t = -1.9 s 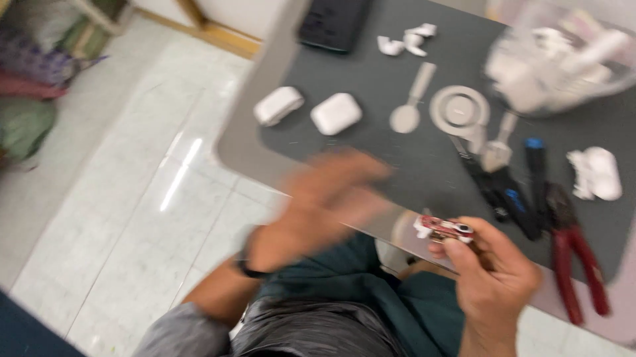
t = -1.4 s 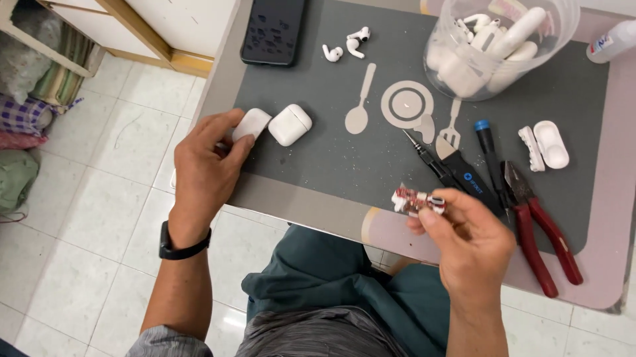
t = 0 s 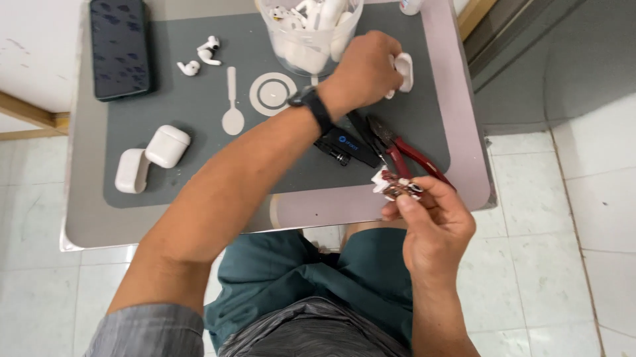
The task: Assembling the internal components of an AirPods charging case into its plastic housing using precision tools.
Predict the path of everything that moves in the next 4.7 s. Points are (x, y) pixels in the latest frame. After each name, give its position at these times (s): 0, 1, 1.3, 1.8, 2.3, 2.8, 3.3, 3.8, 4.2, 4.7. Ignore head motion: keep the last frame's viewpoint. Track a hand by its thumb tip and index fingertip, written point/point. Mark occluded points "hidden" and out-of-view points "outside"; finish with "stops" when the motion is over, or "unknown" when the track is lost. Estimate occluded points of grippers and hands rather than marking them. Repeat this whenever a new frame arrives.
red circuit board assembly: (396, 185) (299, 160) (301, 163) (302, 164) (301, 164) (301, 162) (306, 165) (296, 173) stops
white charging case housing: (132, 171) (132, 171) (132, 171) (132, 171) (132, 171) (132, 171) (129, 168) (115, 167) (214, 166) (254, 152)
white hinged case lid: (403, 72) (227, 159) (232, 166) (214, 145) stops
white oval plastic insert: (391, 79) (233, 175) (240, 178) (226, 175) (227, 201) (228, 190) (213, 186) stops
left hand: (391, 81)/(393, 76) (224, 154)/(230, 172) (231, 159)/(246, 155) (226, 174)/(234, 155) (216, 180)/(228, 173) (233, 176)/(221, 188) (130, 170)/(106, 154) (131, 181)/(105, 149) (219, 174)/(205, 153) (247, 162)/(246, 140)
right hand: (402, 198)/(412, 180) (305, 171)/(314, 153) (307, 170)/(313, 155) (307, 171)/(314, 155) (307, 171)/(314, 156) (306, 168)/(314, 155) (313, 172)/(320, 156) (302, 181)/(306, 162) stops

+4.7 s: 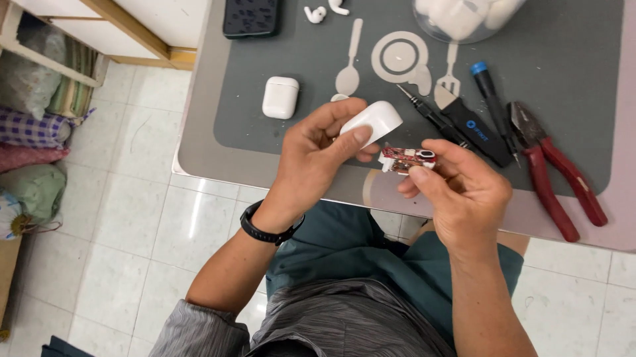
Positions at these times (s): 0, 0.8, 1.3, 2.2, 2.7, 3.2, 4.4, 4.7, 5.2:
red circuit board assembly: (407, 161) (411, 162) (412, 161) (376, 174) (398, 173) (412, 165) (397, 159) (394, 161) (402, 156)
white charging case housing: (372, 123) (390, 118) (359, 114) (393, 128) (410, 117) (414, 113) (400, 141) (398, 144) (411, 137)
left hand: (365, 132)/(366, 107) (369, 120)/(382, 99) (348, 113)/(364, 73) (380, 153)/(406, 113) (416, 130)/(424, 112) (402, 110)/(421, 85) (394, 134)/(407, 115) (394, 137)/(409, 125) (398, 153)/(414, 117)
right hand: (415, 168)/(424, 144) (418, 170)/(434, 137) (421, 169)/(435, 138) (383, 181)/(375, 131) (412, 177)/(396, 134) (430, 170)/(415, 118) (407, 161)/(435, 89) (406, 160)/(433, 88) (417, 149)/(438, 90)

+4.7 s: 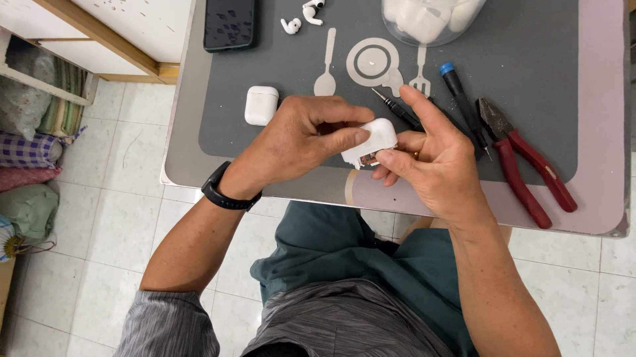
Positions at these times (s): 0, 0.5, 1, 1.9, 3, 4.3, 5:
red circuit board assembly: (370, 158) (377, 153) (377, 144) (374, 152) (383, 152) hidden (377, 157)
white charging case housing: (369, 140) (379, 132) (371, 121) (374, 132) (379, 134) (378, 156) (376, 155)
left hand: (365, 134)/(378, 121) (369, 149)/(381, 114) (357, 121)/(373, 101) (356, 129)/(371, 101) (386, 163)/(376, 117) (373, 167)/(384, 138) (361, 162)/(377, 134)
right hand: (380, 156)/(402, 87) (389, 145)/(407, 89) (386, 152)/(416, 83) (384, 153)/(404, 91) (394, 144)/(397, 105) (383, 163)/(387, 146) (398, 159)/(382, 134)

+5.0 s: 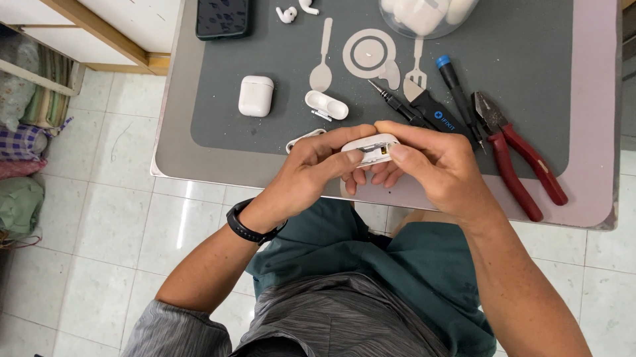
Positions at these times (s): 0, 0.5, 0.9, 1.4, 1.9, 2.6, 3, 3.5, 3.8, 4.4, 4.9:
white charging case housing: (371, 150) (370, 145) (385, 153) (385, 153) (386, 150) (367, 140) (341, 129) (342, 130) (346, 132) (358, 132) (362, 132)
black precision screwdriver: (403, 109) (403, 109) (403, 109) (403, 109) (403, 109) (403, 109) (398, 113) (446, 150) (441, 147) (422, 167) (421, 178)
left hand: (356, 157)/(372, 128) (351, 158)/(354, 119) (356, 157)/(369, 136) (369, 172)/(377, 136) (369, 160)/(369, 133) (357, 151)/(350, 125) (324, 132)/(327, 111) (327, 135)/(330, 109) (336, 143)/(331, 116) (355, 140)/(344, 114) (358, 142)/(346, 117)
right hand: (393, 154)/(377, 128) (389, 162)/(391, 118) (395, 166)/(401, 130) (396, 171)/(404, 142) (395, 165)/(404, 142) (408, 140)/(413, 121) (414, 124)/(419, 129) (468, 144)/(447, 135) (425, 144)/(428, 149) (405, 148)/(395, 147) (402, 154)/(395, 154)

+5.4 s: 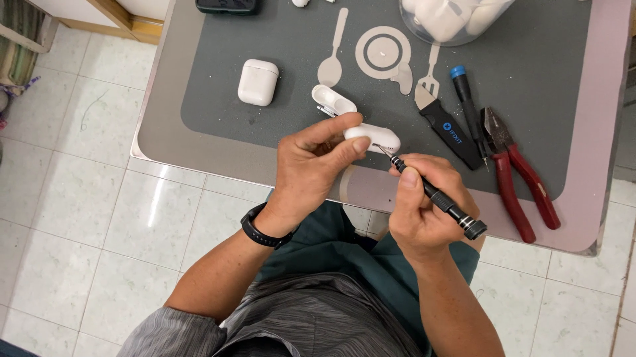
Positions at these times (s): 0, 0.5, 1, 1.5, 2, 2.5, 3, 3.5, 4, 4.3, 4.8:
white charging case housing: (373, 139) (370, 142) (373, 143) (374, 141) (373, 141) (368, 137) (364, 135) (355, 136) (357, 247) (334, 341) outside
black precision screwdriver: (437, 196) (433, 191) (424, 200) (426, 202) (439, 187) (471, 178) (450, 184) (415, 135) (366, 146) stops
left hand: (367, 144)/(357, 117) (360, 142)/(355, 117) (361, 142)/(359, 119) (360, 145)/(358, 122) (359, 145)/(355, 120) (358, 140)/(354, 115) (361, 142)/(355, 118) (348, 137)/(341, 111) (362, 178)/(344, 222) (348, 258)/(353, 215) outside
right hand: (415, 164)/(405, 163) (409, 164)/(398, 162) (402, 174)/(396, 168) (402, 177)/(399, 169) (412, 165)/(404, 160) (459, 156)/(441, 151) (430, 165)/(421, 158) (436, 118)/(416, 112) (380, 199)/(393, 173) (379, 248)/(379, 211) outside/(326, 344)

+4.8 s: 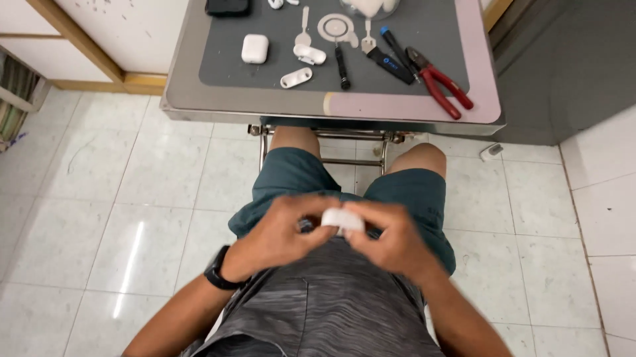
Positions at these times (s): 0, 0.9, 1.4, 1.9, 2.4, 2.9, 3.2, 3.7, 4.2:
white charging case housing: (343, 219) (339, 222) (344, 199) (369, 74) (375, 77) stops
white hinged case lid: (309, 55) (309, 55) (309, 55) (309, 55) (307, 62) (313, 35) (312, 46) (319, 44) (329, 60)
white oval plastic insert: (295, 77) (295, 77) (295, 77) (300, 80) (285, 65) (280, 66) (287, 63) (293, 58) (301, 76)
left hand: (337, 233)/(349, 206) (335, 224)/(338, 213) (334, 194)/(339, 185) (302, 91)/(302, 69) (287, 78)/(283, 51) (282, 72)/(282, 59) (281, 73)/(286, 58) (286, 64)/(291, 51) (289, 87)/(285, 70)
right hand: (345, 230)/(338, 205) (342, 227)/(340, 216) (341, 208)/(345, 184) (377, 83)/(375, 66) (315, 61)/(309, 53) (318, 45)/(311, 31) (318, 54)/(311, 48) (327, 50)/(317, 50) (331, 73)/(332, 58)

